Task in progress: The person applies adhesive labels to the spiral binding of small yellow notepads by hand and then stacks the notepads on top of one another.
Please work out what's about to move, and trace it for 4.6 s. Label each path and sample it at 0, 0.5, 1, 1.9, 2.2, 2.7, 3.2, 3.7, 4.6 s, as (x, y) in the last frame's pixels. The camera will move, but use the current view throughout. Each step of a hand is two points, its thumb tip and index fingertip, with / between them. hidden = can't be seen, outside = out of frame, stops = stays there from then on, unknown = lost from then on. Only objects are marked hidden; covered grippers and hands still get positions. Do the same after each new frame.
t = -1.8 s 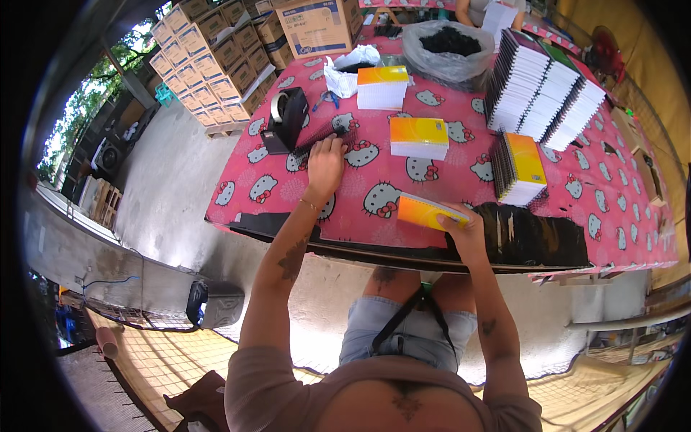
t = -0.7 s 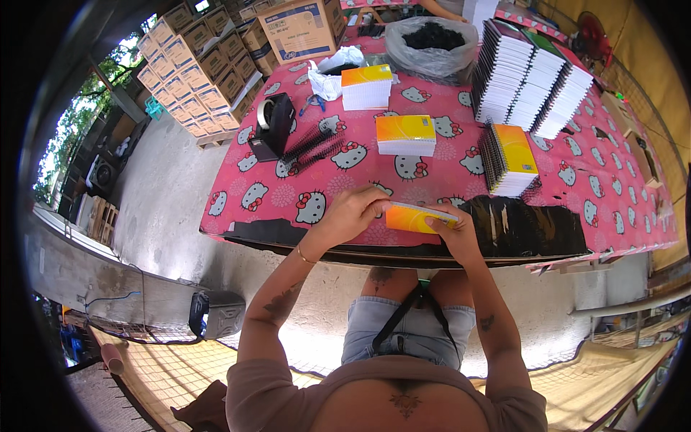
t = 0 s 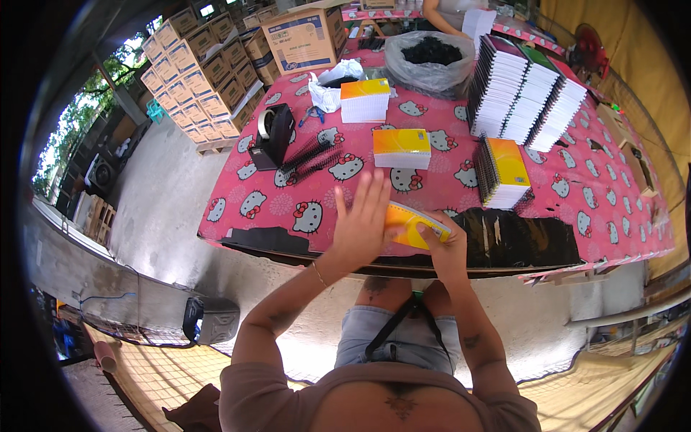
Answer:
small yellow-orange notepad: (413, 227) (409, 237) (413, 232) (412, 230) (417, 229) (417, 229) (415, 221) (514, 151) (505, 154)
black spiral binding coil: hidden hidden hidden hidden hidden (423, 221) (419, 215) (499, 153) (488, 160)
left hand: (401, 221)/(387, 186) (410, 213)/(382, 166) (416, 247)/(398, 200) (420, 244)/(411, 201) (423, 247)/(413, 205) (414, 227)/(417, 218) (405, 222)/(405, 208) (415, 201)/(422, 189) (392, 154)/(400, 144)
right hand: (420, 226)/(420, 216) (412, 233)/(412, 222) (409, 234)/(408, 221) (405, 233)/(403, 221) (406, 235)/(401, 221) (433, 226)/(429, 216) (430, 224)/(437, 214) (528, 152)/(531, 140) (494, 171)/(503, 153)

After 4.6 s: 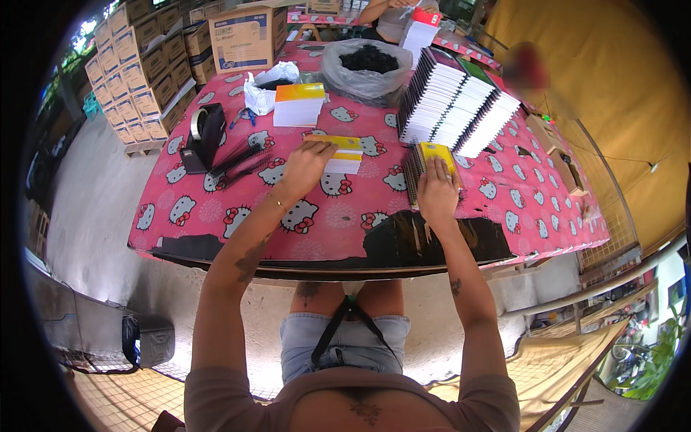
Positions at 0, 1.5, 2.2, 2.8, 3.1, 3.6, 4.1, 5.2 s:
small yellow-orange notepad: (334, 146) (346, 221) (347, 223) (350, 226) (346, 229) (345, 234) (344, 234) (333, 234)
black spiral binding coil: hidden (294, 218) (302, 205) (321, 205) (322, 204) (330, 212) (337, 220) (324, 224)
left hand: (325, 159)/(333, 149) (304, 217)/(304, 206) (305, 197)/(301, 209) (327, 218)/(323, 186) (333, 225)/(315, 182) (337, 236)/(315, 193) (345, 261)/(332, 216) (363, 257)/(354, 219)
right hand: (425, 175)/(434, 159) (354, 228)/(352, 217) (355, 227)/(352, 217) (356, 228)/(352, 219) (353, 227)/(350, 217) (349, 233)/(345, 223) (348, 239)/(341, 227) (341, 241)/(337, 231)

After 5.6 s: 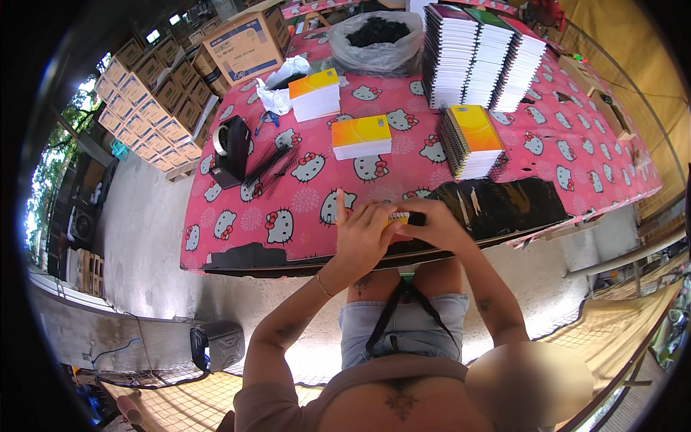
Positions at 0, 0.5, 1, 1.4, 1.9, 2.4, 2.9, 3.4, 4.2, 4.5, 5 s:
small yellow-orange notepad: (393, 219) (397, 224) (466, 133) (479, 129) stops
small yellow-orange notepad: (360, 131) (360, 131) (360, 131) (360, 131) (360, 129) (391, 200) (388, 197) (387, 197) (388, 207) (386, 206) (390, 198)
black spiral binding coil: (395, 215) (398, 218) (443, 138) (463, 131) (459, 126) stops
black spiral binding coil: hidden hidden hidden hidden hidden hidden (287, 161) (331, 199) (338, 198) (350, 195) (372, 181)
left hand: (396, 220)/(394, 207) (397, 225)/(394, 213) (373, 169)/(368, 151) (357, 155)/(355, 146) (356, 147)/(359, 135) (347, 176)/(346, 167) (301, 165)/(295, 161) (343, 193)/(342, 184) (350, 200)/(350, 189) (358, 200)/(353, 175) (374, 213)/(356, 173)
right hand: (401, 225)/(395, 207) (410, 221)/(412, 212) (472, 167)/(455, 141) (476, 158)/(475, 136) (458, 166)/(463, 134) (401, 206)/(396, 194) (397, 204)/(389, 190) (394, 203)/(387, 192) (396, 209)/(388, 196) (394, 207)/(387, 195) (392, 199)/(386, 187)

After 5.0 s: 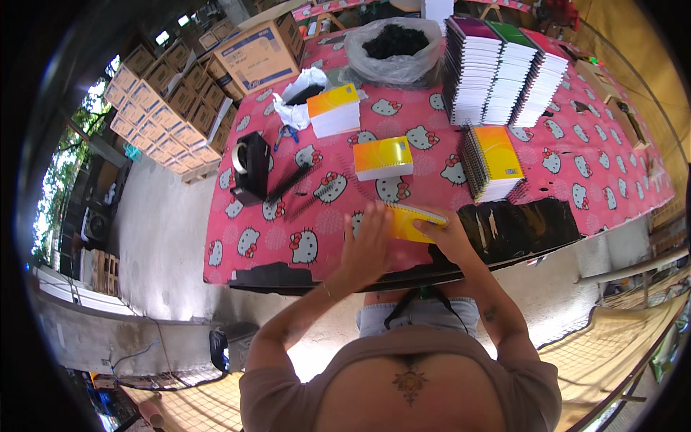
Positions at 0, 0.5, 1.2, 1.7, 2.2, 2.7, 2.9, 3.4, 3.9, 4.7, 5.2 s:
small yellow-orange notepad: (411, 224) (404, 234) (407, 228) (400, 228) (395, 224) (417, 229) (419, 229) (422, 231) (408, 209) (495, 150) (497, 148)
black spiral binding coil: (394, 206) (398, 220) (404, 223) (400, 221) (389, 214) (421, 226) (422, 228) (426, 227) (405, 202) (478, 153) (479, 151)
left hand: (396, 237)/(379, 199) (400, 245)/(388, 202) (399, 230)/(394, 221) (407, 240)/(387, 198) (424, 255)/(408, 208) (418, 239)/(414, 206) (420, 239)/(417, 220) (418, 230)/(417, 223) (404, 221)/(403, 208) (388, 215)/(389, 202) (385, 171)/(388, 160)
right hand: (414, 225)/(408, 212) (405, 235)/(398, 221) (403, 236)/(396, 223) (398, 235)/(394, 222) (402, 234)/(396, 216) (407, 237)/(402, 224) (406, 238)/(401, 223) (433, 231)/(427, 222) (424, 221)/(430, 200) (501, 147)/(515, 130) (479, 172)/(489, 148)

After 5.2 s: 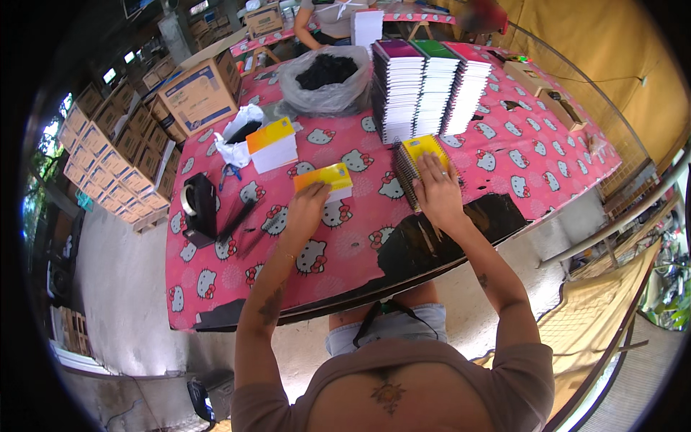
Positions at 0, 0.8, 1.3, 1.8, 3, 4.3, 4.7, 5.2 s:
small yellow-orange notepad: (323, 179) (355, 239) (355, 240) (355, 245) (361, 245) (359, 255) stops
black spiral binding coil: hidden (254, 220) (305, 253) (304, 250) (333, 232) (351, 253) stops
left hand: (325, 198)/(326, 187) (265, 224)/(258, 212) (315, 250)/(312, 241) (315, 245)/(312, 237) (347, 264)/(326, 228) (348, 261)/(343, 252) (359, 278)/(343, 244) (365, 275)/(341, 238)
right hand: (414, 184)/(420, 159) (366, 238)/(365, 230) (364, 245)/(359, 236) (365, 245)/(359, 237) (362, 246)/(357, 237) (360, 261)/(353, 252) stops

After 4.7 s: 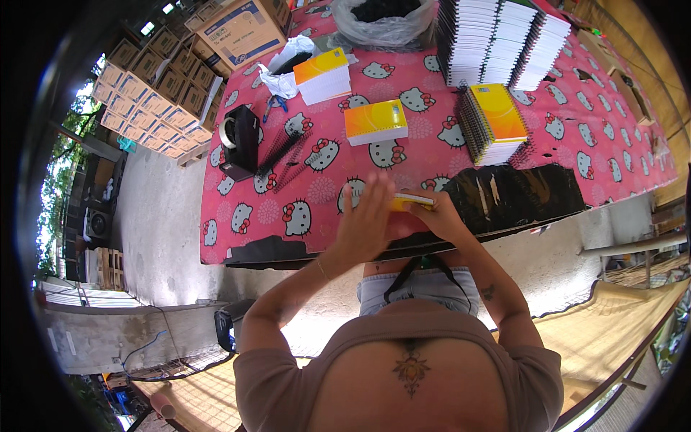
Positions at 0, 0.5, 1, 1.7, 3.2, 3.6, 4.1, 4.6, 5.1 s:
small yellow-orange notepad: (403, 202) (404, 204) (391, 203) (413, 203) (500, 111) (502, 112) (504, 103) (501, 112) (501, 112)
black spiral binding coil: (399, 194) (399, 198) (376, 197) (418, 198) (483, 110) (486, 119) (487, 117) stops
left hand: (404, 228)/(391, 189) (410, 225)/(390, 181) (417, 229)/(403, 186) (409, 203)/(411, 186) (478, 125)/(489, 122) (493, 96)/(497, 87) (494, 87)/(478, 87) (375, 142)/(378, 130) (506, 85)/(491, 77)
right hand: (406, 207)/(401, 195) (404, 211)/(398, 198) (402, 209)/(397, 200) (421, 210)/(414, 191) (512, 142)/(520, 116) (517, 133)/(534, 111) (486, 108)/(492, 110) (416, 200)/(415, 184) (468, 167)/(514, 143)

